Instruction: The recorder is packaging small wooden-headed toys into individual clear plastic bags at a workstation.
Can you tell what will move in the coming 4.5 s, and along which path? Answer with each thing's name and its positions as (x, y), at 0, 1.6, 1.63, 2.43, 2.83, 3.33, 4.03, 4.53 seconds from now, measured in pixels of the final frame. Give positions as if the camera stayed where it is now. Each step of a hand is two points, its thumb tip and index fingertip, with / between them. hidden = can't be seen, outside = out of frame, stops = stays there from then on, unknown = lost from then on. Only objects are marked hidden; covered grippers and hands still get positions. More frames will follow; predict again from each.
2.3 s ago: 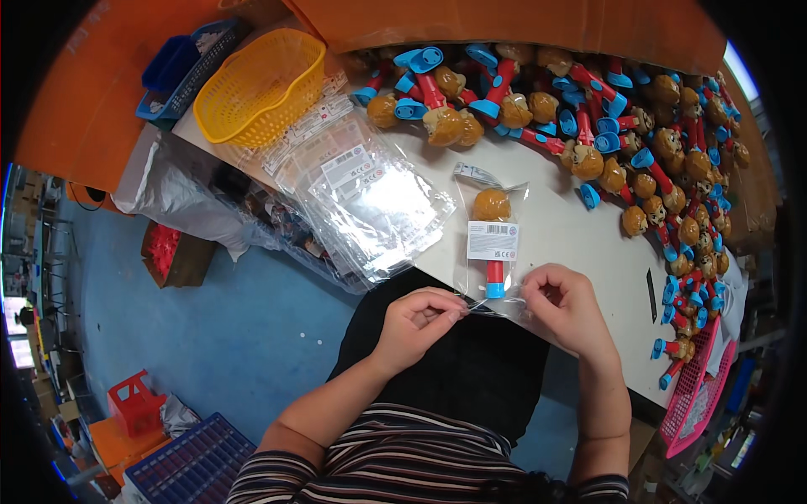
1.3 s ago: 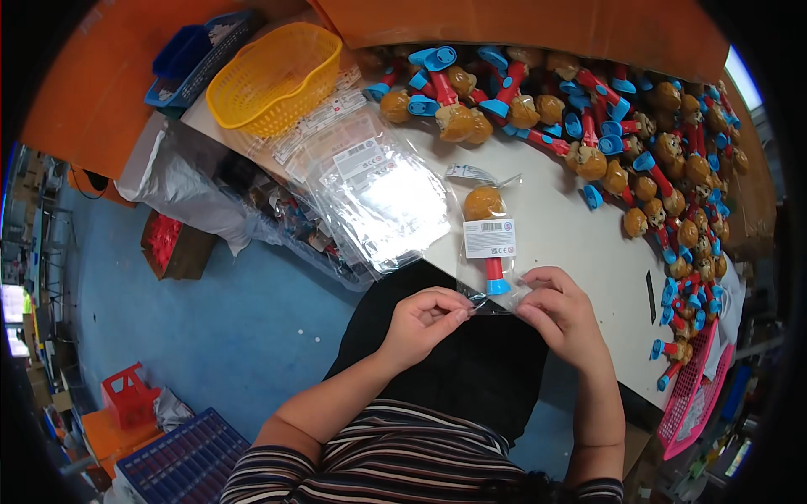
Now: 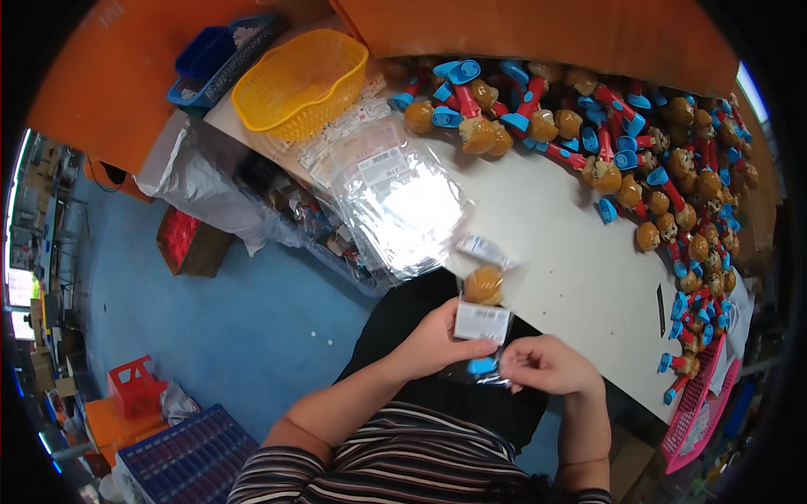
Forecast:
clear plastic bag with barcode label: (406, 202) (443, 205) (445, 204) (446, 202) (449, 214) (449, 221) (455, 209) (459, 216)
left hand: (489, 345)/(490, 309) (446, 226)/(430, 195) (451, 231)/(435, 197) (472, 232)/(472, 212) (498, 271)/(496, 238) (475, 273)/(481, 252) (473, 262)/(477, 247) (480, 262)/(482, 254)
right hand: (508, 371)/(506, 370) (511, 240)/(514, 240) (508, 230)/(513, 230) (498, 240)/(497, 241) (501, 243)/(498, 261) (552, 262)/(548, 264) (677, 286)/(680, 300) (603, 296)/(594, 281)

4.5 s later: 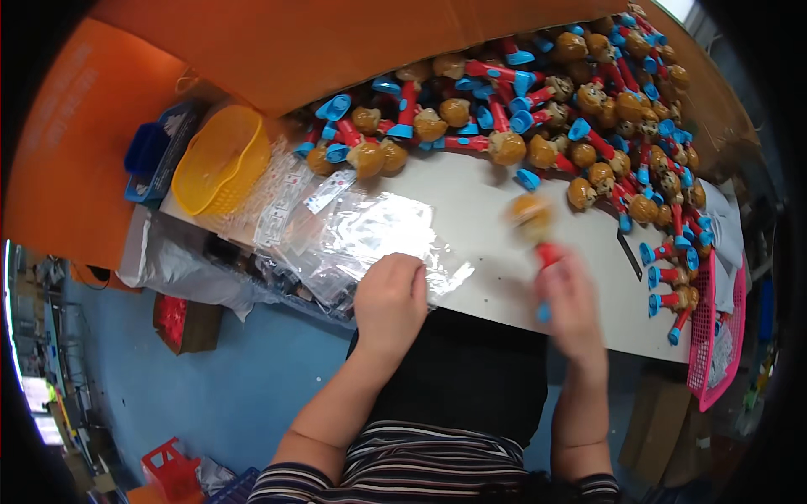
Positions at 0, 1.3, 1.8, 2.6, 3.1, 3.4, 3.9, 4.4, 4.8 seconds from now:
clear plastic bag with barcode label: (385, 234) (394, 230) (408, 236) (377, 246) (395, 231) stops
red and blue toy with brown head: (542, 248) (466, 280) (442, 265) (380, 252) (395, 238) stops
left hand: (415, 270)/(414, 262) (436, 268)/(433, 261) (454, 293)/(455, 284) (418, 312)/(418, 300) (434, 318)/(435, 302) (446, 312)/(443, 300) (442, 313)/(439, 306) (442, 310)/(438, 298) (441, 311)/(437, 305)
right hand: (550, 265)/(540, 253) (496, 319)/(503, 287) (486, 307)/(490, 293) (457, 287)/(458, 274) (456, 293)/(446, 299) stops

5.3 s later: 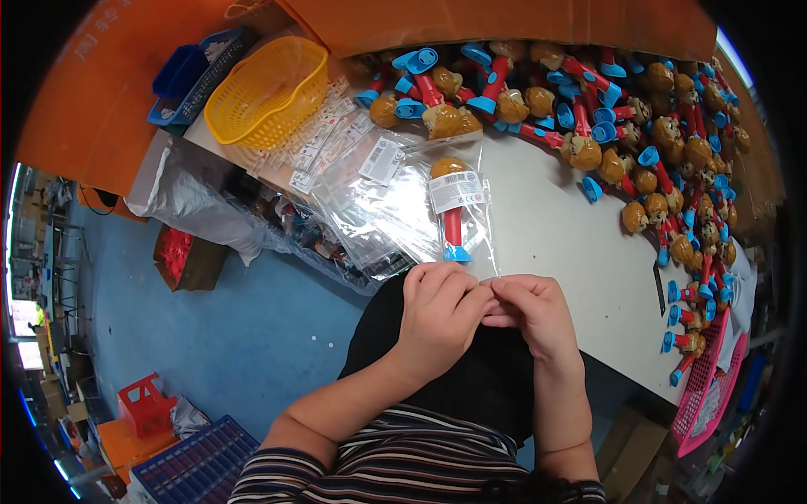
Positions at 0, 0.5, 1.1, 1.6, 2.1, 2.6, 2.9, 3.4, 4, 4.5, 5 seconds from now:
clear plastic bag with barcode label: (455, 203) (465, 204) (461, 202) (467, 199) (465, 207) (465, 207) (470, 206) (485, 204) (514, 199) (538, 233) (542, 242)
red and blue toy with brown head: (451, 209) (461, 208) (458, 209) (464, 200) (459, 206) (460, 205) (465, 208) (482, 205) (512, 203) (540, 242) (544, 249)
left hand: (487, 304)/(487, 290) (465, 313)/(461, 306) (483, 306)/(480, 295) (311, 249)/(312, 256) (248, 82)/(238, 82) (440, 292)/(460, 265) (449, 293)/(471, 268) (492, 248)/(450, 182) (513, 237)/(485, 195) (546, 268)/(509, 217) (557, 259)/(547, 229)
right hand: (501, 280)/(483, 285) (501, 274)/(485, 281) (495, 281)/(480, 287) (500, 275)/(485, 285) (500, 277)/(486, 287) (525, 287)/(520, 270) (516, 284)/(509, 276) (495, 282)/(508, 263) (524, 263)/(545, 246) (542, 297)/(555, 289) (544, 312)/(556, 298)

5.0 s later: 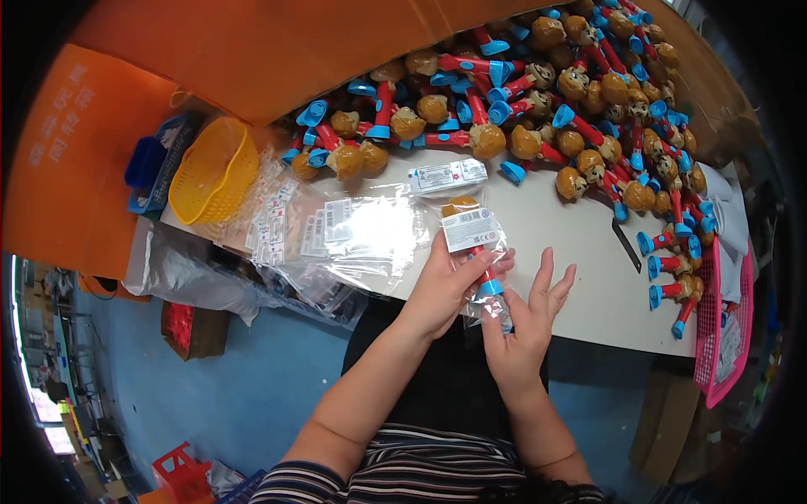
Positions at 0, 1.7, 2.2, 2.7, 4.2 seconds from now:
clear plastic bag with barcode label: (472, 239) (444, 243) (452, 252) (463, 241) (447, 237)
red and blue toy with brown head: (475, 246) (450, 244) (454, 245) (470, 244) (443, 241)
left hand: (487, 251)/(478, 225) (458, 250)/(411, 203) (466, 261)/(420, 207) (486, 256)/(422, 216) (463, 346)/(476, 284)
right hand: (493, 306)/(502, 289) (474, 347)/(493, 305) (475, 351)/(485, 304) (485, 333)/(497, 315) (481, 311)/(485, 295)

